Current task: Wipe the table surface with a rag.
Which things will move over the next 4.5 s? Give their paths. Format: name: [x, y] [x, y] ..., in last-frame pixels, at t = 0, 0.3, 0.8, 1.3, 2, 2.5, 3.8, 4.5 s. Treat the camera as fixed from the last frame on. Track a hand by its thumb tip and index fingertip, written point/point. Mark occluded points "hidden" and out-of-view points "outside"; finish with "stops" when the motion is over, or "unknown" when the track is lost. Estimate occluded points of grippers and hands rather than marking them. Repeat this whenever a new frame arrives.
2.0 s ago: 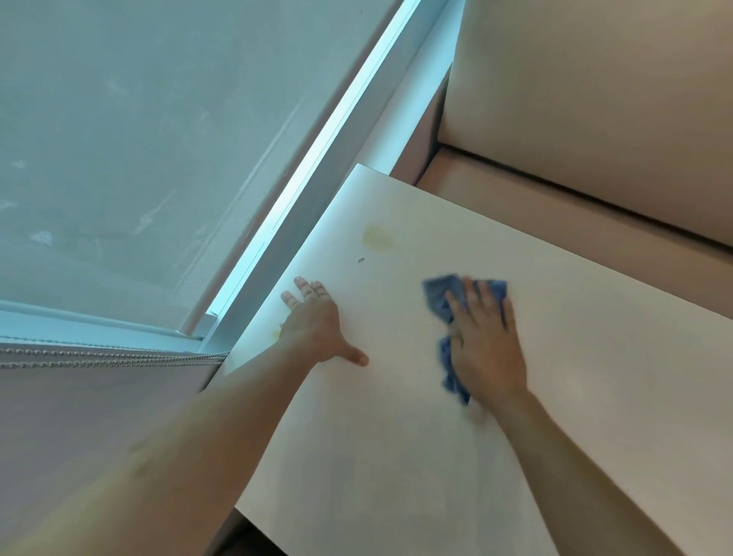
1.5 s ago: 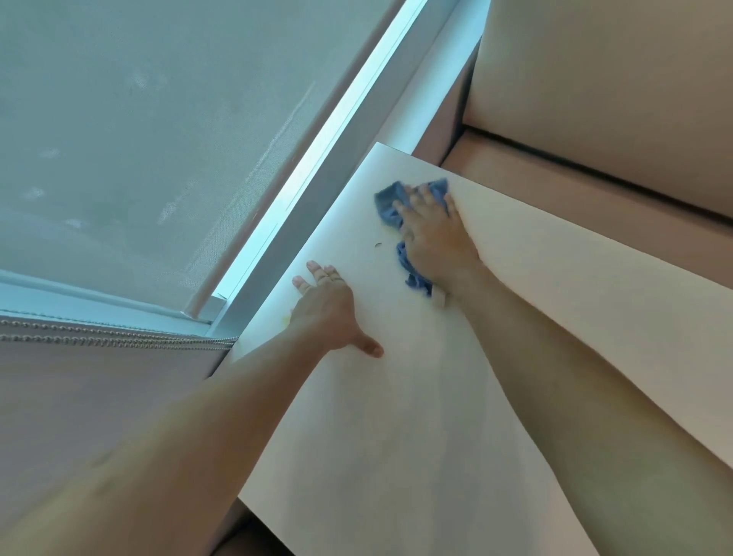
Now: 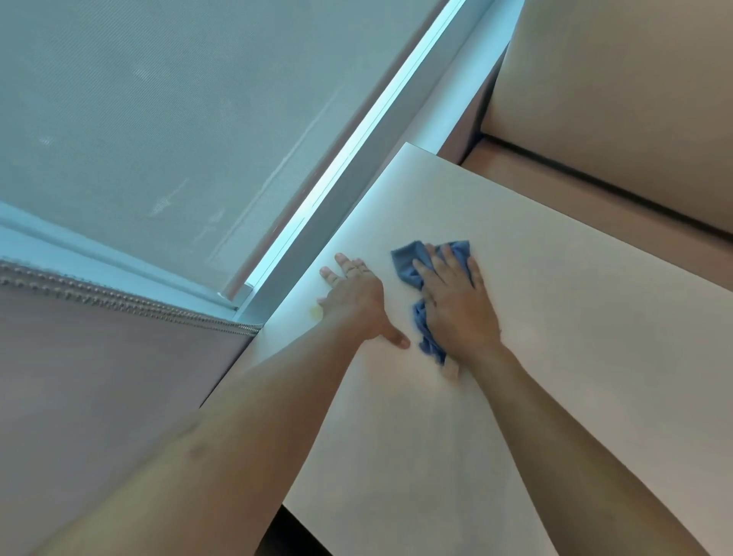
blue cloth rag: [431, 282] [527, 304] [445, 277] [431, 310] [373, 328] [395, 331] [305, 450] [272, 486]
left hand: [411, 349]/[350, 256] [364, 372]/[300, 293] [328, 425]/[277, 319] [328, 425]/[278, 318] [328, 425]/[276, 317] [327, 426]/[275, 319] [205, 469]/[228, 414] [215, 466]/[230, 413]
right hand: [429, 300]/[421, 266] [528, 316]/[530, 287] [441, 291]/[451, 262] [423, 334]/[439, 294] [383, 347]/[363, 314] [405, 351]/[383, 324] [314, 463]/[298, 429] [286, 499]/[260, 475]

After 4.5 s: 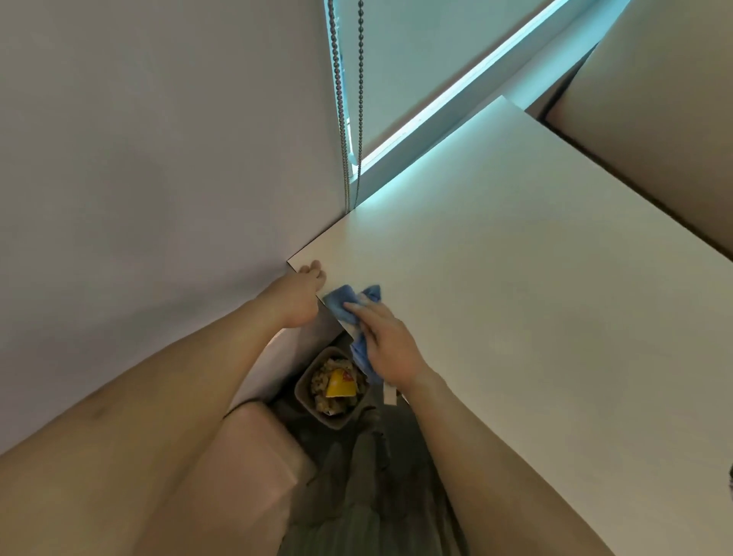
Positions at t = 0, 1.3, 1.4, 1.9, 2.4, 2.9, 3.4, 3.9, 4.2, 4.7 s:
blue cloth rag: [356, 314] [345, 258] [338, 284] [327, 264] [532, 207] [487, 137] [396, 291] [393, 330] [600, 356] [639, 554]
left hand: [306, 296]/[320, 264] [303, 288]/[318, 267] [291, 286]/[303, 266] [290, 282]/[300, 267] [367, 245]/[348, 226] [358, 241]/[343, 244] [340, 258]/[336, 248] [371, 263]/[368, 244] [436, 345]/[447, 311] [518, 370]/[515, 365]
right hand: [366, 325]/[348, 304] [336, 288]/[339, 258] [339, 322]/[334, 289] [332, 281]/[330, 262] [533, 215]/[532, 206] [489, 145]/[491, 134] [418, 325]/[404, 288] [404, 361]/[399, 324] [598, 375]/[609, 353] outside/[639, 554]

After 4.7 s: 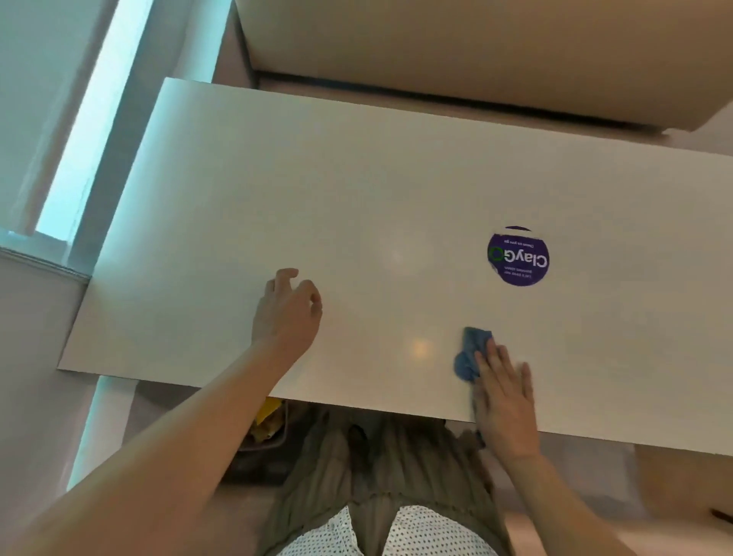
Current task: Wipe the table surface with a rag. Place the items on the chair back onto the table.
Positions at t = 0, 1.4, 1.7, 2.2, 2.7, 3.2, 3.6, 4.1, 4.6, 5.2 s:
blue cloth rag: [473, 355] outside [581, 206] [590, 132] [462, 159] [164, 135] [116, 317] [113, 420] [81, 383] [267, 354]
left hand: [315, 302]/[314, 299] [528, 326]/[474, 234] [526, 322]/[474, 231] [520, 318]/[476, 229] [263, 314]/[197, 277] [216, 324]/[139, 292] [76, 337]/[68, 334] [91, 392]/[124, 389] [17, 373]/[21, 361] [325, 395]/[251, 325]
right hand: [479, 384]/[475, 354] outside [586, 239]/[593, 197] [583, 157]/[596, 128] [459, 180]/[466, 165] [181, 152]/[169, 126] [159, 336]/[116, 312] [135, 415]/[91, 401] [111, 368]/[111, 363] [279, 332]/[264, 339]

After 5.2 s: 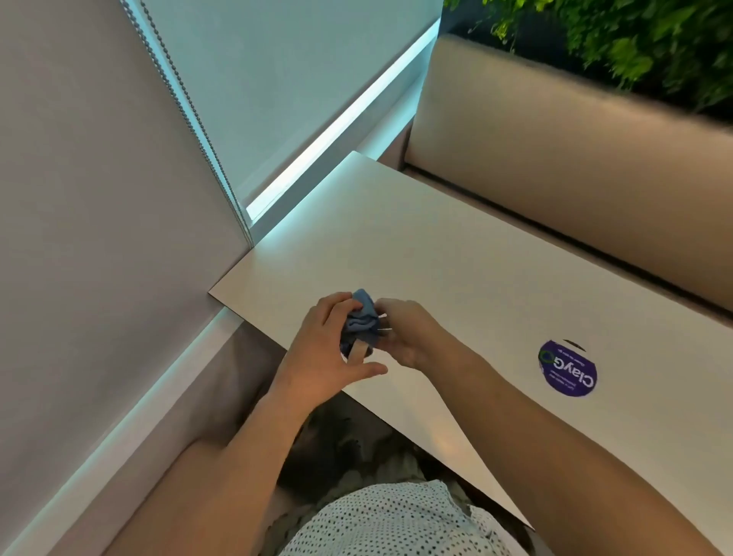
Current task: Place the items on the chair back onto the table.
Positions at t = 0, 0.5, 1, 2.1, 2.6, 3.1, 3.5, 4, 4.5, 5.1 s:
blue cloth rag: [361, 322] [465, 385] [582, 394] outside outside outside outside outside outside outside
left hand: [386, 362]/[361, 300] [480, 391]/[473, 374] [597, 394]/[584, 382] outside outside outside outside outside outside outside
right hand: [372, 314]/[361, 314] [503, 392]/[488, 370] [621, 398]/[615, 380] outside outside outside outside outside outside outside

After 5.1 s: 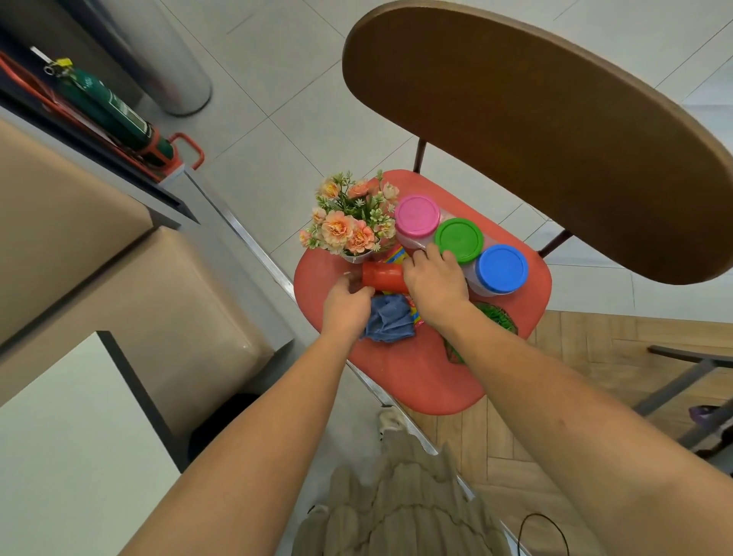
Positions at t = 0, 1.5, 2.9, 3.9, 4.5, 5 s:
red squeeze bottle: [401, 277] [83, 547] outside outside outside outside
left hand: [372, 288]/[366, 274] outside outside outside outside outside
right hand: [422, 281]/[414, 263] outside outside outside outside outside

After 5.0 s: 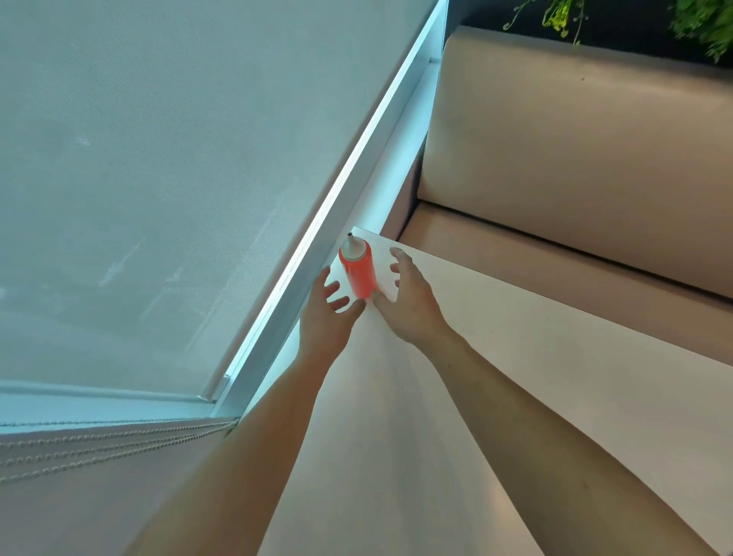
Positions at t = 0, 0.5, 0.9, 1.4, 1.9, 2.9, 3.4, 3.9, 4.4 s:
left hand: [366, 298]/[328, 265] [477, 430]/[429, 371] outside outside unknown
right hand: [374, 291]/[394, 248] [513, 436]/[532, 379] outside outside unknown

